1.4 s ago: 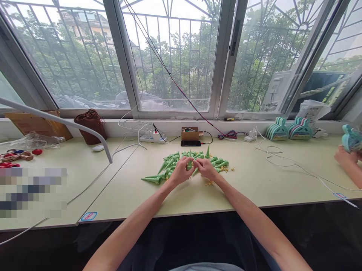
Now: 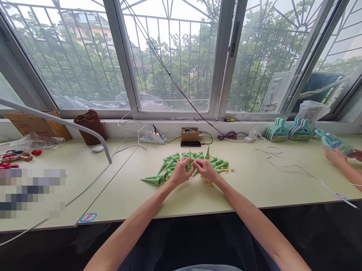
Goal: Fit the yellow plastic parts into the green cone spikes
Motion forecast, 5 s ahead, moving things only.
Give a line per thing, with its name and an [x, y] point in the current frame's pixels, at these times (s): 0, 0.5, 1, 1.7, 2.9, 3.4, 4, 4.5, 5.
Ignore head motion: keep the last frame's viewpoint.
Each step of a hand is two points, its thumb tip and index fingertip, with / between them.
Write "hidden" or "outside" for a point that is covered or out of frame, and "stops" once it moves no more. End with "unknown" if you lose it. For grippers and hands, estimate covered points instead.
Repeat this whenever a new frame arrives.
left hand: [195, 167]/[195, 164] [195, 168]/[195, 164] [194, 167]/[195, 163] [195, 168]/[195, 164] [196, 168]/[196, 162] [199, 172]/[199, 160] stops
right hand: [193, 163]/[196, 169] [194, 162]/[200, 169] [193, 163]/[195, 169] [193, 162]/[199, 170] [197, 157]/[198, 165] [198, 157]/[200, 165] [198, 157]/[199, 163] [198, 157]/[200, 163] [202, 155]/[202, 160]

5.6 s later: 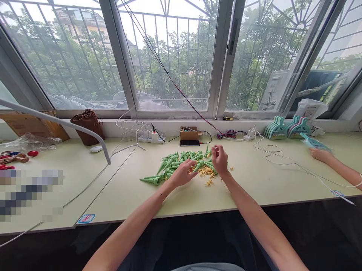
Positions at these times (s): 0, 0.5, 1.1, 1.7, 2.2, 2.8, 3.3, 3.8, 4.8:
small yellow plastic part: hidden hidden hidden hidden hidden [191, 174] [190, 174] [192, 173] [195, 165]
left hand: [198, 172]/[198, 167] [198, 172]/[197, 171] [198, 172]/[196, 172] [198, 172]/[196, 173] [197, 172]/[196, 173] [196, 175]/[196, 176] [194, 175]/[196, 175] [192, 174]/[195, 176] [193, 170]/[195, 173]
right hand: [213, 148]/[213, 149] [210, 150]/[209, 152] [209, 150]/[208, 153] [209, 151]/[208, 152] [209, 152]/[207, 151] [207, 154]/[205, 154] [199, 160]/[197, 161] [199, 162]/[196, 162] [198, 163]/[196, 165]

